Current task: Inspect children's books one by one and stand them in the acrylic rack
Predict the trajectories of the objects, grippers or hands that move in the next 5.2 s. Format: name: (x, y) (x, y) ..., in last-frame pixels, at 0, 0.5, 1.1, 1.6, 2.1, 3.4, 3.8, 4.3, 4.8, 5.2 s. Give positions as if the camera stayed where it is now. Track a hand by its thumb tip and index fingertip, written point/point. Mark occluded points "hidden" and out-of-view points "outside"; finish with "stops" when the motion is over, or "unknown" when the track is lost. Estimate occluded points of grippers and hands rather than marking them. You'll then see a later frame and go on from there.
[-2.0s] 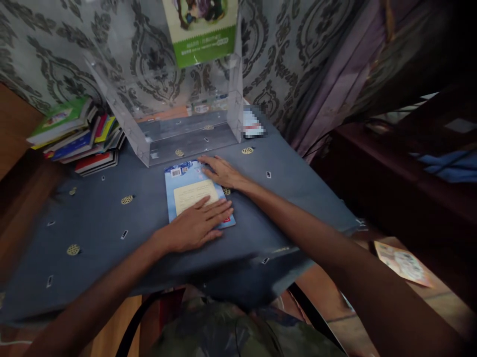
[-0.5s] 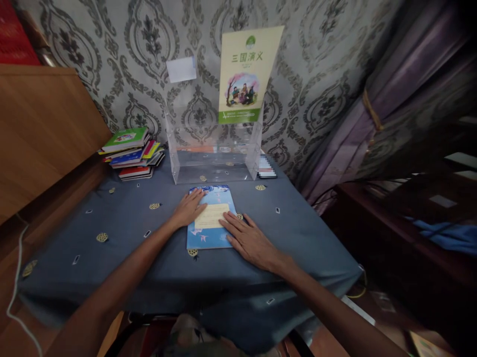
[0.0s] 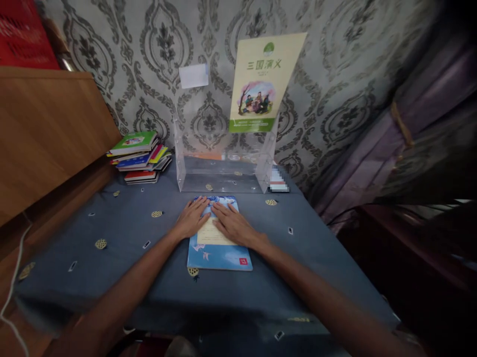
blue Andersen fairy tales book: (218, 230) (218, 230) (218, 230) (218, 230) (218, 230) (218, 230) (218, 230) (218, 230) (219, 232) (207, 229)
right hand: (215, 221)/(208, 209) (217, 212)/(219, 199) (219, 210)/(219, 199) (218, 208)/(219, 197) (219, 208)/(218, 199) (215, 271)/(210, 239) (214, 277)/(211, 243) (223, 248)/(213, 234) (224, 208)/(218, 199) (232, 218)/(224, 215)

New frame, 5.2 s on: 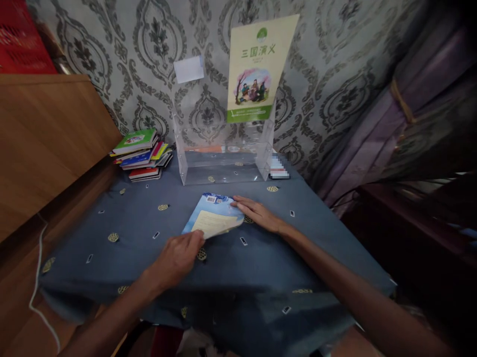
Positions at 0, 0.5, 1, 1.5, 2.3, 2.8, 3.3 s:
blue Andersen fairy tales book: (213, 216) (215, 193) (220, 189) (229, 204) (223, 210) (227, 200) (221, 199)
left hand: (200, 239)/(204, 240) (196, 193)/(197, 195) (186, 158)/(198, 162) (205, 176)/(220, 179) (207, 204)/(206, 200) (219, 207)/(215, 195) (217, 199)/(208, 195)
right hand: (237, 205)/(228, 204) (226, 206)/(223, 206) (240, 167)/(230, 175) (237, 181)/(229, 186) (235, 184)/(227, 188) unknown

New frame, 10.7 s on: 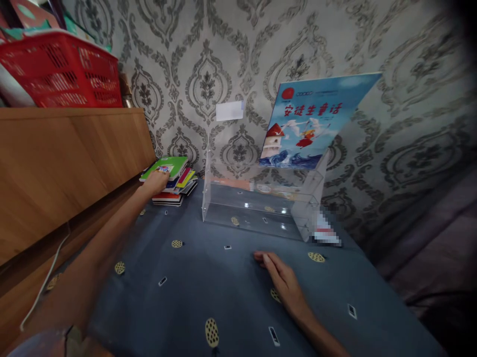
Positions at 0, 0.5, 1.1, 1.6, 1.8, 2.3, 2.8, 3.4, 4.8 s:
green Journey to the West book: (165, 169) (160, 199) (180, 289) (243, 271) (244, 272) (243, 273) (243, 273) (243, 273) (246, 276)
left hand: (166, 180)/(167, 178) (151, 227)/(160, 221) (115, 331)/(156, 319) (193, 280)/(213, 281) (192, 274)/(214, 279) (188, 273)/(216, 276) (207, 259)/(216, 245) (258, 335)/(274, 318) (289, 324)/(289, 304)
right hand: (263, 256)/(251, 259) (263, 259)/(251, 261) (258, 260)/(249, 263) (211, 267)/(205, 255) (193, 256)/(194, 242) (270, 267)/(269, 246) (270, 267)/(269, 246) (270, 266)/(269, 247) (302, 298)/(290, 303)

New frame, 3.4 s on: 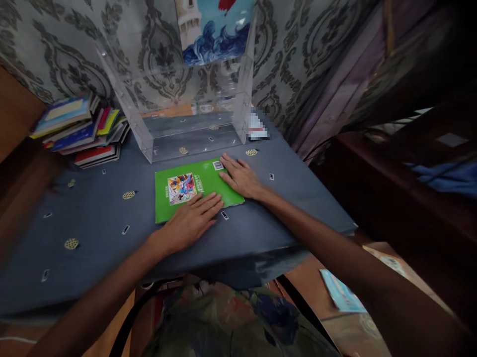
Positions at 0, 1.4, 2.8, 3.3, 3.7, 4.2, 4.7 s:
green Journey to the West book: (198, 188) (198, 189) (185, 196) (185, 198) (184, 198) (188, 203) (182, 193)
left hand: (215, 220)/(225, 205) (234, 202)/(234, 191) (209, 231)/(206, 215) (204, 226)/(208, 216) (207, 231)/(207, 217) (172, 209)/(177, 195) (208, 220)/(206, 190)
right hand: (219, 173)/(217, 159) (240, 181)/(234, 190) (220, 191)/(200, 190) (223, 216)/(207, 214) (222, 218)/(210, 221) (189, 265)/(173, 259) (196, 266)/(181, 261)

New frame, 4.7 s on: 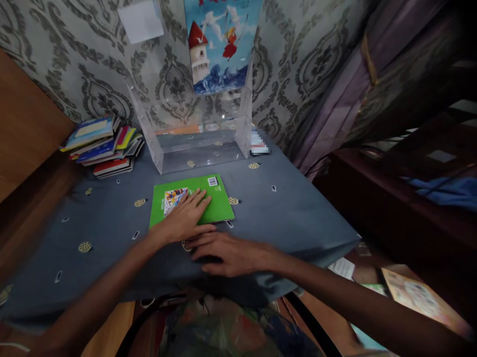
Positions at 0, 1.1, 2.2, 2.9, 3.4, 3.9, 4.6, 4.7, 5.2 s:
green Journey to the West book: (190, 201) (193, 200) (191, 201) (188, 199) (187, 200) (186, 208) (189, 246) (187, 232) (191, 212)
left hand: (214, 228)/(212, 199) (216, 210)/(215, 206) (207, 224)/(208, 209) (174, 242)/(177, 224) (168, 228)/(172, 224) (162, 214)/(159, 201) unknown
right hand: (202, 271)/(188, 266) (236, 207)/(228, 207) (229, 216)/(221, 215) (214, 208)/(202, 206) (190, 236)/(181, 221) (188, 281)/(171, 254) (213, 237)/(203, 225) (210, 232)/(203, 222) (210, 212)/(211, 204)

